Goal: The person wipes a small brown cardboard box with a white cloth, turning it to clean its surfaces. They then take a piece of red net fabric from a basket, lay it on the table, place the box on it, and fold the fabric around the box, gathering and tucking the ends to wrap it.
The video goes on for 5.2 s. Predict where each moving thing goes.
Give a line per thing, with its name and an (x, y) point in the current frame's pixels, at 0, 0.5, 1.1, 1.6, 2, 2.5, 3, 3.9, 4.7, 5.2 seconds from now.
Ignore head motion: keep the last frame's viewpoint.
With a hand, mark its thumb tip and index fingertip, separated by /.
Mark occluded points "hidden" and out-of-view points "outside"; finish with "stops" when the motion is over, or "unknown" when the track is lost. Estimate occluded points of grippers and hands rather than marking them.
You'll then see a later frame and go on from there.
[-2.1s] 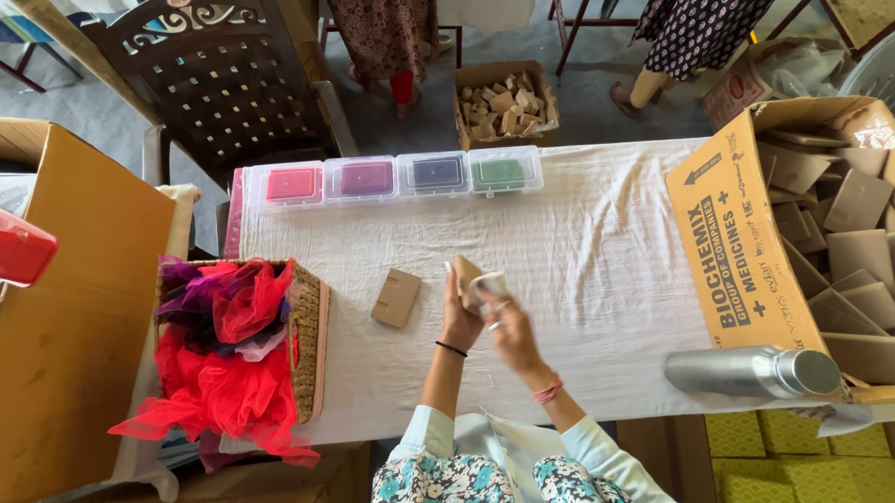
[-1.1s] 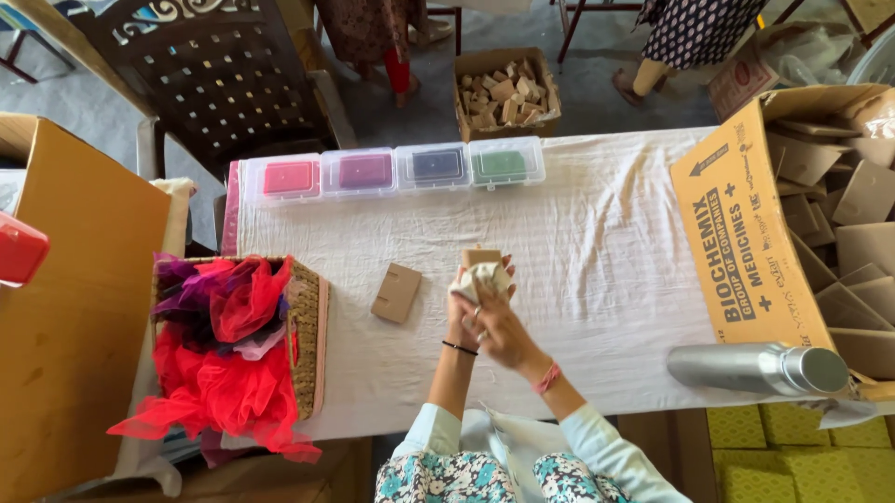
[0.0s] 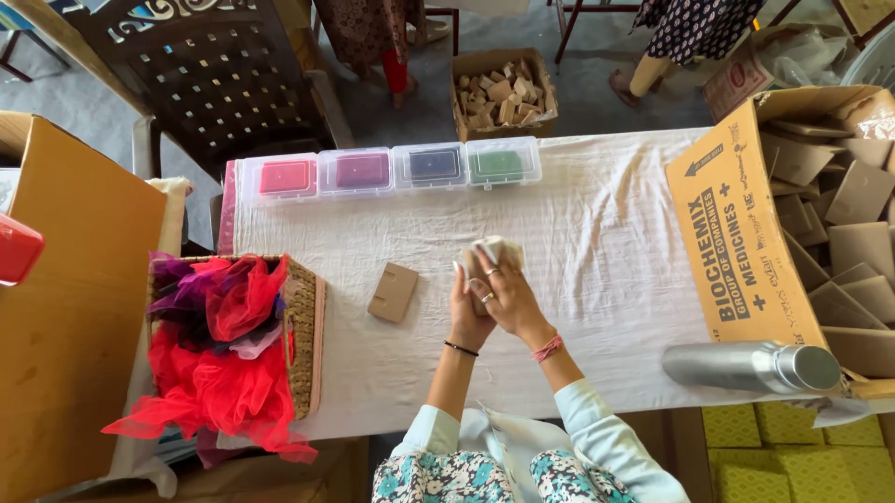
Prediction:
small brown cardboard box piece: hidden hidden (483, 281) (484, 279) (484, 278) (494, 301) (479, 292) (456, 277) (506, 259) (492, 270)
white wiping cloth: (495, 256) (501, 250) (511, 250) (510, 248) (495, 272) (514, 261) (491, 256) (513, 283) (486, 268) (513, 245)
left hand: (456, 266)/(490, 257) (474, 274)/(494, 266) (476, 273)/(469, 254) (468, 272)/(466, 255) (470, 269)/(474, 260) (490, 283)/(510, 289) (459, 264)/(494, 256) (435, 268)/(442, 266) (461, 262)/(480, 254) (458, 263)/(478, 258)
right hand: (469, 287)/(469, 253) (472, 279)/(476, 248) (489, 273)/(499, 243) (490, 272)/(496, 244) (482, 298)/(481, 268) (511, 273)/(504, 265) (462, 297)/(466, 265) (508, 298)/(500, 278) (488, 297)/(478, 264) (525, 261)/(520, 256)

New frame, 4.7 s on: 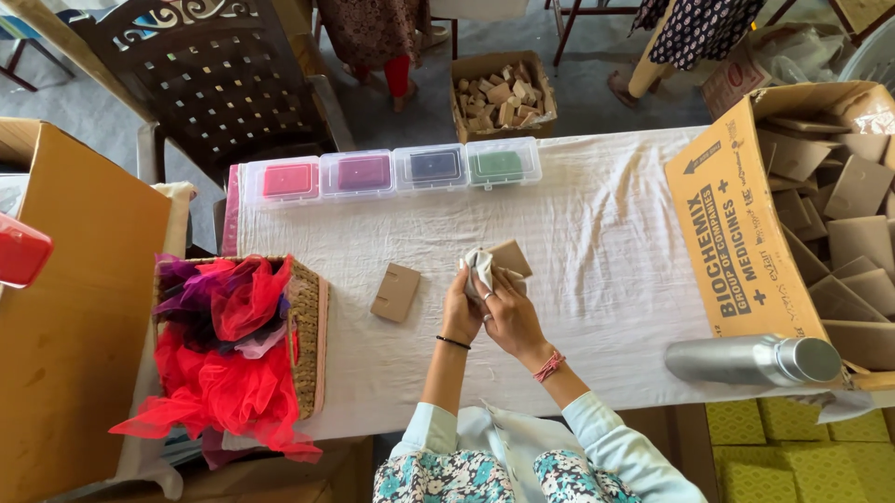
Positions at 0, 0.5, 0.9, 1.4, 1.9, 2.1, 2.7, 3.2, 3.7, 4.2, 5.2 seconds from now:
small brown cardboard box piece: (506, 261) (492, 272) (464, 280) (467, 283) (476, 277) (478, 270) (406, 273) (412, 272) (451, 253) (460, 256) (500, 313)
notched brown cardboard box piece: (396, 292) (396, 292) (396, 292) (396, 292) (396, 292) (396, 292) (409, 293) (419, 294) (487, 300) stops
white wiping cloth: (485, 270) (512, 247) (476, 264) (480, 261) (504, 244) (506, 292) (566, 301) (585, 323) (546, 303) (554, 306) (554, 306)
left hand: (461, 264)/(481, 257) (459, 266)/(478, 261) (442, 267)/(475, 255) (443, 266)/(475, 251) (455, 270)/(485, 260) (449, 277)/(463, 266) (408, 290)/(403, 279) (434, 304)/(405, 288) (474, 292)/(447, 268) (459, 278)/(447, 244) (476, 320)/(469, 307)
right hand: (488, 298)/(478, 266) (525, 262)/(520, 258) (483, 287)/(479, 263) (488, 283)/(484, 258) (505, 265)/(509, 232) (515, 276)/(499, 280) (576, 307)/(566, 309) (598, 321)/(593, 319) (547, 315)/(557, 294) (493, 341)/(481, 318) (502, 325)/(514, 311)

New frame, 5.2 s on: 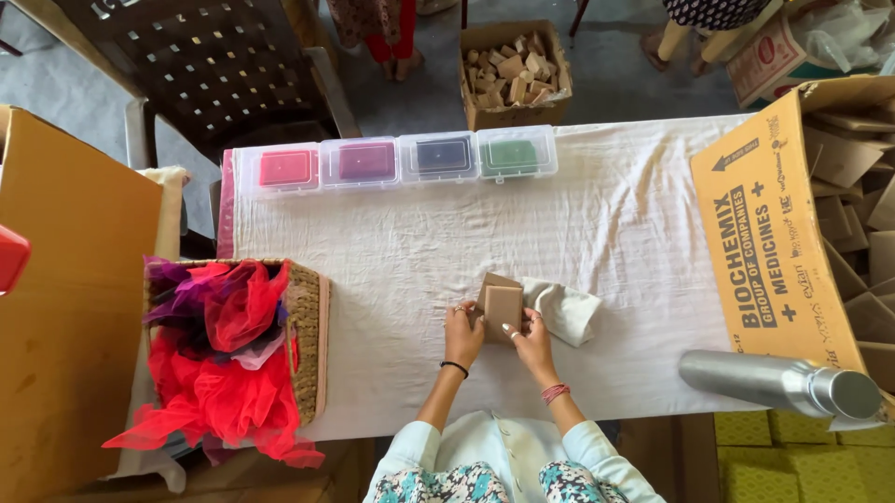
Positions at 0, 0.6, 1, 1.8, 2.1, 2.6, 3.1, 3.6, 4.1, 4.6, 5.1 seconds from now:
small brown cardboard box piece: (503, 312) (499, 317) (498, 322) (497, 304) (496, 306) (490, 310) (485, 314) (478, 308) (472, 302) (497, 306) (499, 316)
notched brown cardboard box piece: (489, 295) (487, 299) (483, 321) (488, 306) (486, 309) hidden hidden hidden hidden hidden hidden
white wiping cloth: (564, 310) (564, 310) (564, 310) (564, 310) (564, 310) (564, 310) (532, 308) (494, 294) (519, 306) (525, 306) (536, 310)
left hand: (479, 318)/(471, 303) (473, 320)/(473, 317) (469, 319)/(488, 318) (468, 284)/(486, 270) (469, 284)/(488, 270) (469, 286)/(485, 274) (456, 289)/(477, 280) (470, 291)/(491, 282) (443, 286)/(459, 270) (476, 286)/(495, 279) (462, 288)/(490, 273)
right hand: (506, 324)/(519, 309) (513, 330)/(515, 308) (510, 329)/(515, 304) (496, 325)/(504, 301) (496, 324)/(505, 303) (502, 319)/(504, 303) (534, 320)/(541, 301) (491, 323)/(477, 291) (535, 312)/(528, 293) (516, 298)/(513, 285) (536, 303)/(537, 300)

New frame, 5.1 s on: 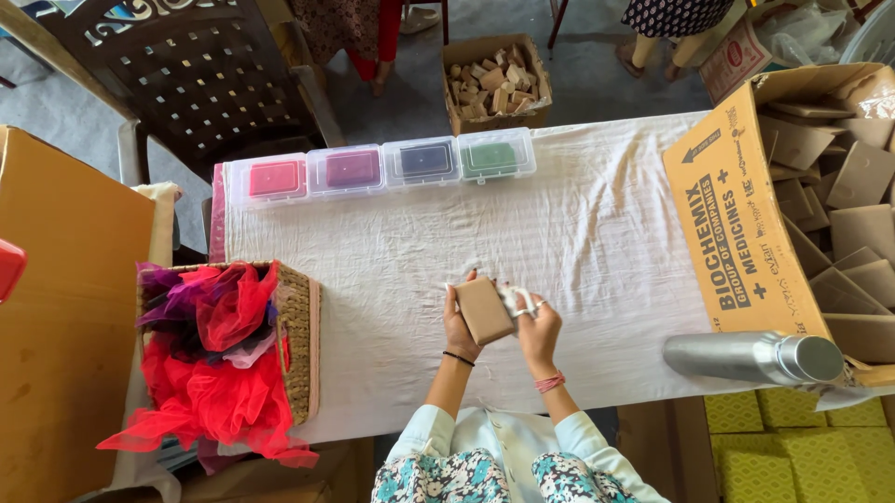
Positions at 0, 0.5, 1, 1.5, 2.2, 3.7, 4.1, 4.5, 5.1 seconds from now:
small brown cardboard box piece: (484, 310) (479, 305) (474, 299) (454, 305) (471, 306) (484, 297) (484, 299) (508, 292) (496, 287)
white wiping cloth: (519, 302) (479, 292) (487, 312) (537, 321) (577, 318) stops
left hand: (447, 285)/(474, 270) (450, 285)/(474, 271) (448, 282)/(473, 276) (414, 289)/(442, 278) (441, 278)/(463, 272) (472, 291)/(476, 283) (473, 294)/(475, 284) (437, 307)/(434, 295) (301, 382)/(295, 375)
right hand: (519, 296)/(520, 293) (471, 314)/(454, 292) (483, 338)/(461, 316) (550, 326)/(536, 301) (476, 334)/(487, 307) (504, 321)/(503, 313) (502, 321)/(503, 310) (526, 308)/(522, 306) (515, 299)/(515, 298)

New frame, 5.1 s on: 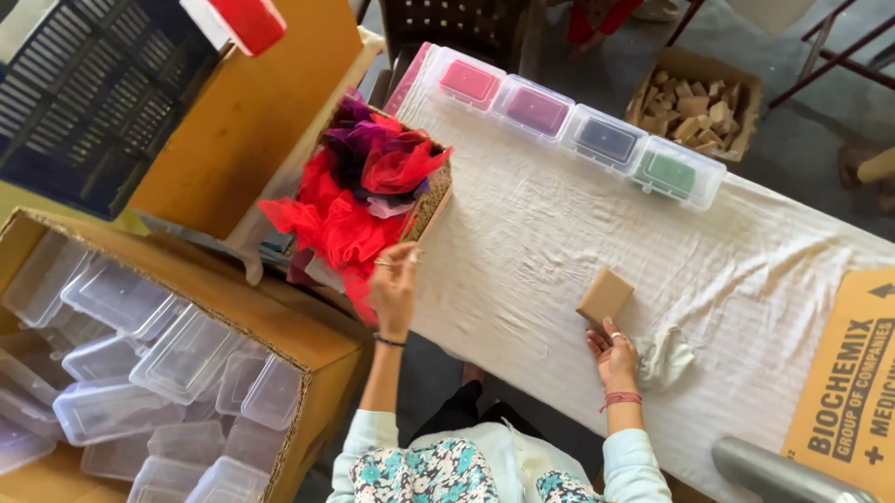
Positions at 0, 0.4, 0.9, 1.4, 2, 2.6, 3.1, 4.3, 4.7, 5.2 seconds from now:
small brown cardboard box piece: (604, 298) (607, 306) (610, 313) (644, 307) stops
piece of red net fabric: (399, 159) (414, 165) (538, 216) (582, 298) (623, 315) (610, 329) (589, 323) (609, 335) (601, 356) (565, 310)
left hand: (412, 256)/(411, 247) (419, 179)/(407, 165) (514, 208)/(518, 201) (565, 280)/(572, 279) (574, 296)/(573, 281) (580, 297)/(584, 306) (564, 263)/(583, 252) (534, 297)/(536, 293) (576, 336)/(585, 288) (549, 318)/(557, 288)
right hand: (608, 321)/(606, 320) (607, 330)/(605, 327) (604, 339)/(602, 336) (628, 323)/(626, 310) (689, 336)/(681, 322) (674, 334)/(672, 332) (632, 341)/(634, 338) (669, 319)/(664, 317) (630, 319)/(617, 318) (623, 301)/(621, 301)

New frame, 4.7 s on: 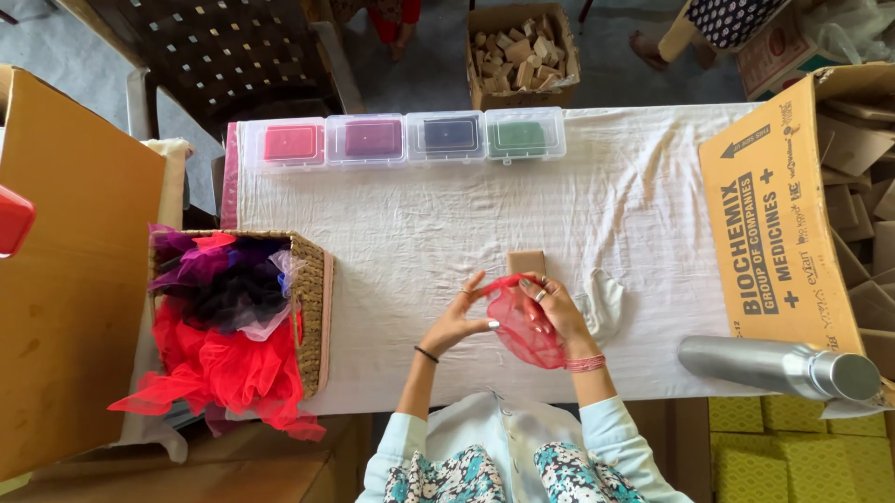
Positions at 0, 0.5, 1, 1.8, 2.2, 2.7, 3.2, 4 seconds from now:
small brown cardboard box piece: (527, 274) (527, 274) (527, 274) (530, 275) (530, 278) (541, 271) (533, 269) (497, 241)
piece of red net fabric: (526, 321) (476, 298) (464, 279) (464, 279) (464, 279) (468, 275) (464, 280) (466, 287)
left hand: (495, 320)/(480, 271) (465, 318)/(458, 285) (440, 296)/(408, 276) (523, 330)/(508, 278) (522, 331)/(506, 280) (469, 293)/(447, 268) (442, 300)/(424, 299) (473, 321)/(451, 303)
right hand: (525, 282)/(514, 287) (515, 266)/(513, 265) (531, 259)/(549, 249) (533, 278)/(539, 277) (531, 282)/(546, 272) (544, 290)/(556, 270) (535, 289)/(547, 272) (503, 246)/(509, 235)

